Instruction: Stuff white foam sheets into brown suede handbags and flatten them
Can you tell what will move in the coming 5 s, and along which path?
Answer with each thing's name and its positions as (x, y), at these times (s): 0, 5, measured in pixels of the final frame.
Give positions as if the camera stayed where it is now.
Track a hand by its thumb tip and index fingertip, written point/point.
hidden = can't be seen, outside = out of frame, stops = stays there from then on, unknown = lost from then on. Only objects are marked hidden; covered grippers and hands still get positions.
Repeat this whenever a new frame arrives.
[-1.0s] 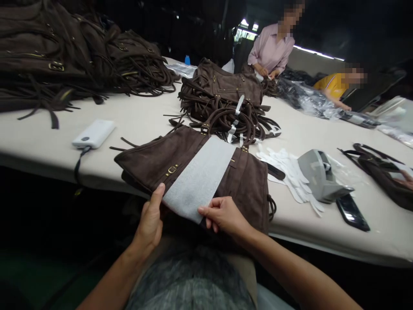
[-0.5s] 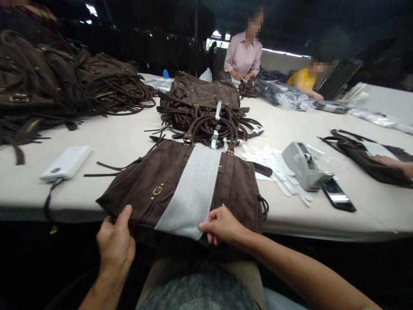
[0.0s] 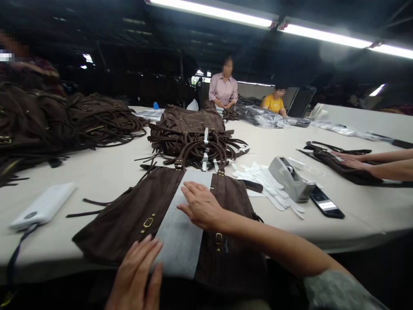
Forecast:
brown suede handbag with white foam band: (181, 224) (262, 138)
brown suede handbag: (190, 121) (207, 121)
left hand: (155, 269)/(157, 248) (219, 136)/(220, 134)
right hand: (178, 206)/(181, 190) (269, 143)/(268, 142)

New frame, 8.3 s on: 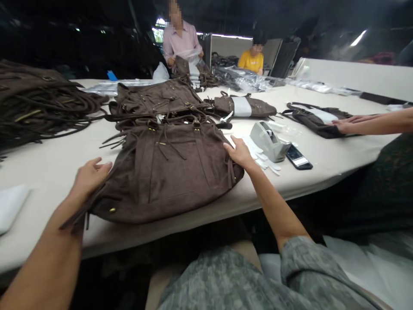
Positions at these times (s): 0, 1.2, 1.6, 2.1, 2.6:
brown suede handbag: (173, 171) (185, 198) (172, 209) (172, 212) (166, 211)
left hand: (108, 162)/(103, 161) (90, 221)/(92, 210) (89, 234)/(93, 225) (100, 219)/(105, 213) (101, 216)/(104, 213)
right hand: (224, 144)/(228, 137) (245, 167)/(256, 150) (135, 178)/(108, 186) (141, 165)/(137, 174) (126, 163)/(128, 161)

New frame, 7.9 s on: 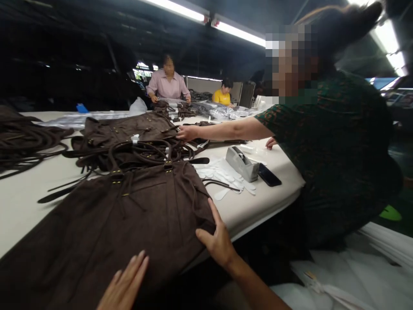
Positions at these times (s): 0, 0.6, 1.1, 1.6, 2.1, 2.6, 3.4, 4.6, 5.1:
brown suede handbag: (126, 232) (139, 218) (135, 227) (122, 228) (117, 240) (114, 244) (147, 225) (134, 230) (133, 230)
right hand: (198, 230)/(211, 199) (211, 209)/(203, 204) (187, 189)/(183, 192) (190, 212)/(190, 200) (193, 222)/(195, 225) (207, 233)/(207, 219) (207, 205)/(213, 189) (196, 247)/(200, 226) (201, 243)/(204, 220)

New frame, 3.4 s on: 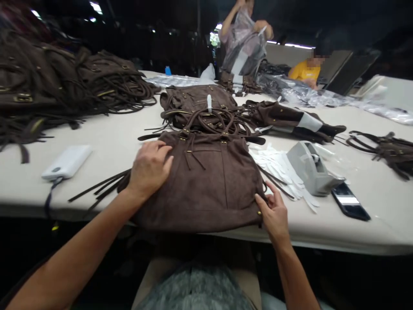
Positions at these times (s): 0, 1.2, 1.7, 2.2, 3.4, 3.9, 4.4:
brown suede handbag: (200, 183) (190, 182) (189, 181) (190, 181) (196, 173) (194, 175) (197, 171)
left hand: (175, 158)/(175, 149) (146, 220)/(151, 189) (139, 220)/(148, 204) (139, 230)/(148, 191) (131, 188)/(135, 185) unknown
right hand: (256, 193)/(266, 180) (235, 224)/(243, 208) (240, 224)/(248, 206) (247, 191)/(263, 181) (247, 196)/(262, 191) (244, 219)/(252, 202) (241, 194)/(250, 187)

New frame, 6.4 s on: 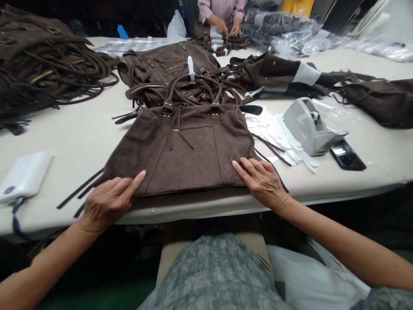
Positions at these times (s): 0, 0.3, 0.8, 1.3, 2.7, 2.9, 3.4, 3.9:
brown suede handbag: (184, 151) (186, 150) (181, 155) (179, 152) (180, 146) (178, 151) (201, 143) (183, 150)
left hand: (127, 190)/(147, 174) (117, 192)/(138, 171) (135, 205)/(151, 193) (124, 184)/(141, 170) (225, 160)/(232, 138) (226, 156)/(232, 145) (240, 129)/(237, 132) (246, 140)/(244, 120)
right hand: (247, 174)/(233, 162) (250, 175)/(232, 164) (237, 194)/(228, 175) (244, 192)/(237, 174) (264, 161)/(261, 173) (263, 159)/(267, 175) (260, 167)/(262, 155) (261, 134)/(263, 122)

